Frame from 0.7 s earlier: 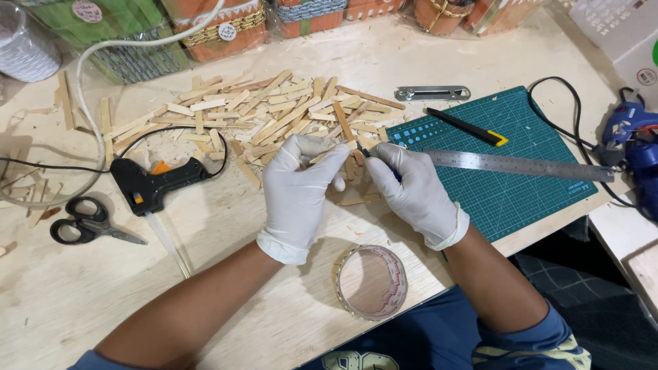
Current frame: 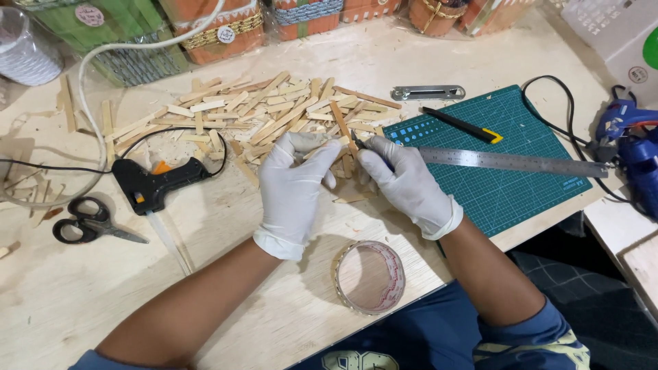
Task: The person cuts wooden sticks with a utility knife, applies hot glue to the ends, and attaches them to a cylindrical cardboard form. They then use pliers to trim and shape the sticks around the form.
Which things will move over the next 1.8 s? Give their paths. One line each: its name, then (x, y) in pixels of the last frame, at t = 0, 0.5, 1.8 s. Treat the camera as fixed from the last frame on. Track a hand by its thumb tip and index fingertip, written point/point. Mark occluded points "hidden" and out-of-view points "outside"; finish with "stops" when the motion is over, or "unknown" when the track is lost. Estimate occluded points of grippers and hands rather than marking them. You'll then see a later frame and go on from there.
right hand: (358, 151)/(359, 171) (359, 159)/(370, 154) (357, 155)/(354, 174)

